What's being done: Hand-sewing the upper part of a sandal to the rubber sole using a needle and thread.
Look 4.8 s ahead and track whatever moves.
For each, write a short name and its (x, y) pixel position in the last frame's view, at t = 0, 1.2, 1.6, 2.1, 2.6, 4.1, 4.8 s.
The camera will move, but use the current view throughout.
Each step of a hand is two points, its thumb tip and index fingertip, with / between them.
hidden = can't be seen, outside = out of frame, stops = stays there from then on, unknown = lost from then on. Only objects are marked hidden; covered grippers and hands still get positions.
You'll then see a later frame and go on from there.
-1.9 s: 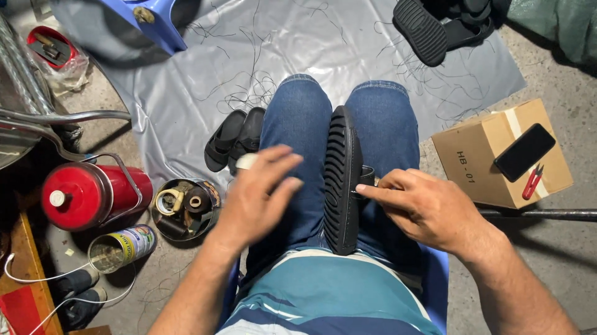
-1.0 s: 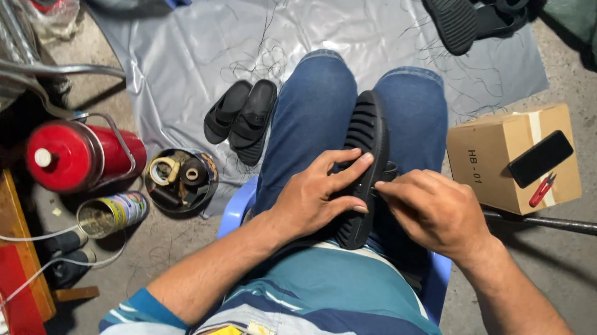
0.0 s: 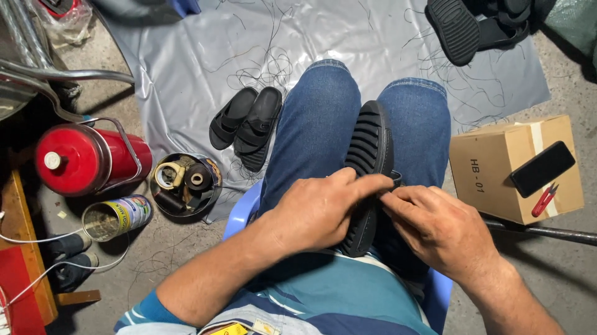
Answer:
sewing needle awl: hidden hidden hidden (407, 194) (457, 194) hidden (375, 190)
dark sewing thread: hidden hidden (398, 184) (397, 175) (415, 202) hidden (351, 197)
left hand: (348, 208)/(388, 181) (361, 227)/(367, 223) (342, 209)/(354, 189) (363, 241)/(370, 181) (268, 143)/(272, 171) (370, 212)/(376, 156) (337, 206)/(339, 203)
right hand: (391, 216)/(384, 200) (398, 227)/(395, 231) (397, 217)/(397, 197) (400, 194)/(392, 188) (464, 211)/(444, 184) (409, 217)/(383, 185) (394, 204)/(384, 190)

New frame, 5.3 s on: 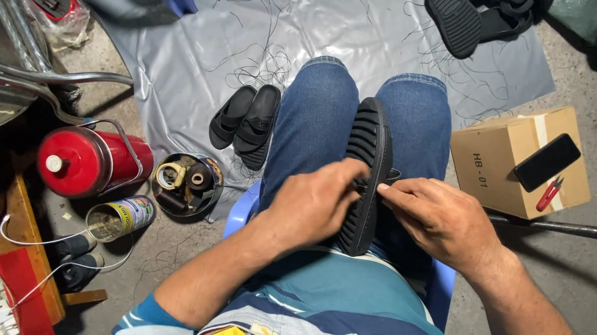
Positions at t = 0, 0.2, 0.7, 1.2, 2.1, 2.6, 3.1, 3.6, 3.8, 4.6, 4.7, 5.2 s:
sewing needle awl: hidden hidden hidden (377, 204) (406, 188) (412, 183) (378, 185) (378, 185) (378, 185) (379, 184) (377, 183) hidden
dark sewing thread: (371, 197) (380, 197) (406, 198) (372, 202) hidden hidden hidden hidden hidden hidden hidden hidden
left hand: (352, 196)/(364, 174) (348, 205)/(388, 180) (381, 198)/(385, 192) (360, 215)/(370, 212) (358, 261)/(384, 237) (326, 193)/(342, 184) (357, 201)/(363, 156) (362, 204)/(371, 154) (362, 204)/(371, 156) (369, 205)/(360, 144) (355, 198)/(355, 162) (353, 190)/(362, 181)
right hand: (393, 208)/(381, 188) (404, 220)/(383, 191) (438, 219)/(416, 179) (388, 210)/(387, 205) (393, 187)/(389, 179) (404, 210)/(402, 163) (415, 204)/(383, 182) (416, 204)/(382, 183) (418, 204)/(382, 183) (387, 192)/(385, 184) (391, 201)/(383, 182) (391, 208)/(378, 185)

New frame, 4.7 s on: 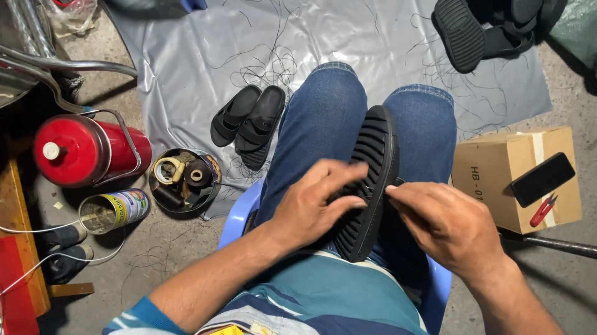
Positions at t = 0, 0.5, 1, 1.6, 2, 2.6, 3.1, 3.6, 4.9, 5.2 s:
black sandal with ribbed rubber sole: (371, 183) (374, 185) (375, 182) (385, 187) (380, 188) (375, 189) (375, 188) stops
sewing needle awl: (383, 190) hidden hidden (406, 202) (409, 198) (415, 192) (420, 187) (390, 193) hidden (386, 186)
dark sewing thread: hidden hidden hidden (394, 199) hidden hidden hidden hidden hidden (360, 201)
left hand: (361, 204)/(363, 169) (360, 196)/(369, 187) (373, 209)/(388, 179) (384, 196)/(389, 192) (365, 228)/(372, 221) (355, 265)/(368, 275) (351, 202)/(380, 182) (317, 157)/(323, 136) (378, 209)/(383, 159) (341, 214)/(345, 214)
right hand: (396, 209)/(390, 190) (396, 216)/(384, 192) (466, 220)/(433, 181) (404, 202)/(393, 200) (403, 222)/(399, 227) (408, 189)/(408, 183) (403, 179)/(400, 174) (423, 212)/(396, 190) (398, 194)/(397, 187) (398, 203)/(393, 184)

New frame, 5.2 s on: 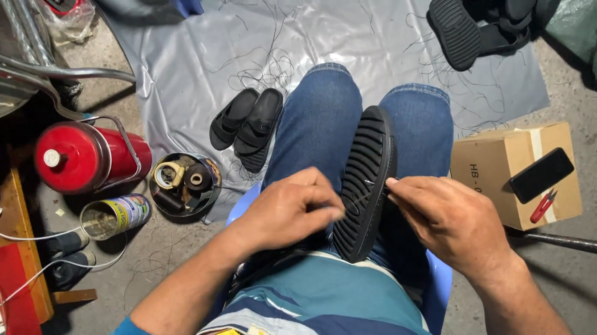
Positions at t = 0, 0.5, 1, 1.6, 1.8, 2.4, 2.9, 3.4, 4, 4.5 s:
dark sewing thread: (355, 201) hidden hidden (380, 209) hidden hidden hidden hidden hidden (356, 186)
left hand: (337, 214)/(341, 214) (367, 198)/(385, 176) (392, 198)/(401, 186) (370, 217)/(378, 214) (354, 221)/(359, 220) (367, 254)/(394, 218) (317, 173)/(328, 186) (365, 201)/(376, 153) (375, 199)/(384, 152) (337, 203)/(340, 201)
right hand: (394, 202)/(387, 183) (395, 201)/(388, 181) (462, 218)/(428, 178) (385, 211)/(389, 209) (510, 176)/(526, 179) (401, 181)/(395, 173) (420, 201)/(412, 159) (420, 197)/(389, 178) (411, 192)/(392, 179) (400, 192)/(392, 174)

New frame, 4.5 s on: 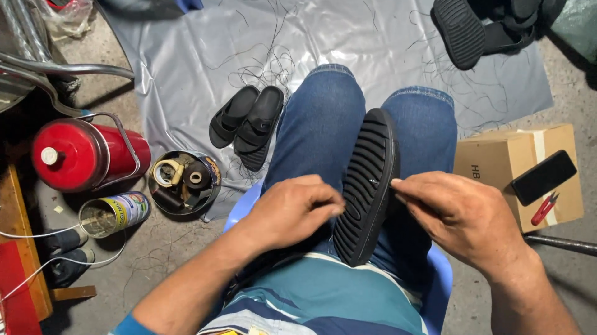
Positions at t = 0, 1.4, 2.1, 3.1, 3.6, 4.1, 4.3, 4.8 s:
black sandal with ribbed rubber sole: (368, 187) (384, 201) (383, 203) (379, 199) (379, 196) (376, 184) (376, 180) (374, 174)
sewing needle awl: (384, 184) (405, 193) (409, 192) (402, 187) hidden hidden hidden (390, 162)
dark sewing thread: (357, 194) (397, 190) (405, 197) hidden hidden hidden hidden hidden
left hand: (339, 210)/(341, 208) (383, 187)/(387, 181) (359, 203)/(369, 167) (278, 132)/(271, 130) (374, 205)/(385, 154) (376, 200)/(383, 150) (380, 199)/(385, 148) (342, 191)/(347, 184)
right hand: (402, 201)/(394, 183) (410, 197)/(405, 206) (414, 207)/(412, 187) (438, 207)/(409, 181) (429, 199)/(396, 180) (417, 195)/(397, 177) (403, 187)/(398, 174) (406, 178)/(397, 168)

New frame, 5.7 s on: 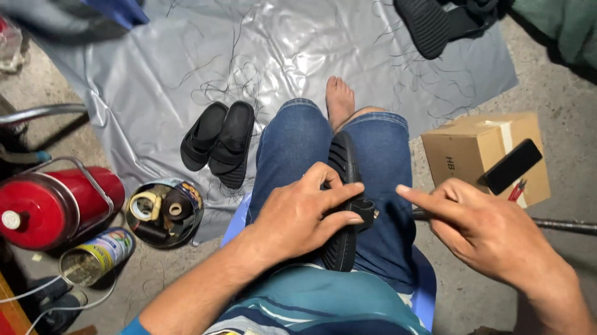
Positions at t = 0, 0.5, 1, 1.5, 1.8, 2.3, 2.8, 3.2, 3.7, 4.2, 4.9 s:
black sandal with ribbed rubber sole: (345, 201) (356, 220) (355, 214) (352, 206) (347, 207) (343, 205) (345, 206) (345, 202) (349, 197) (348, 200) (357, 198)
sewing needle awl: hidden hidden hidden (386, 195) (384, 199) (362, 194) (357, 194) (352, 194) (357, 193) hidden hidden
left hand: (358, 220)/(361, 185) (354, 207)/(357, 201) (316, 231)/(336, 206) (350, 250)/(355, 196) (329, 220)/(349, 197) (317, 195)/(322, 163) (350, 216)/(353, 171) (355, 209)/(345, 159) (347, 241)/(353, 237) (332, 204)/(365, 179) (342, 205)/(348, 207)
right hand: (439, 220)/(402, 187) (388, 208)/(382, 215) (450, 170)/(461, 140) (379, 196)/(374, 194) (371, 195)/(368, 194) (399, 204)/(365, 192) (390, 215)/(362, 191) (369, 202)/(362, 193) (370, 202)/(368, 195) (412, 215)/(373, 184) (388, 192)/(404, 207)

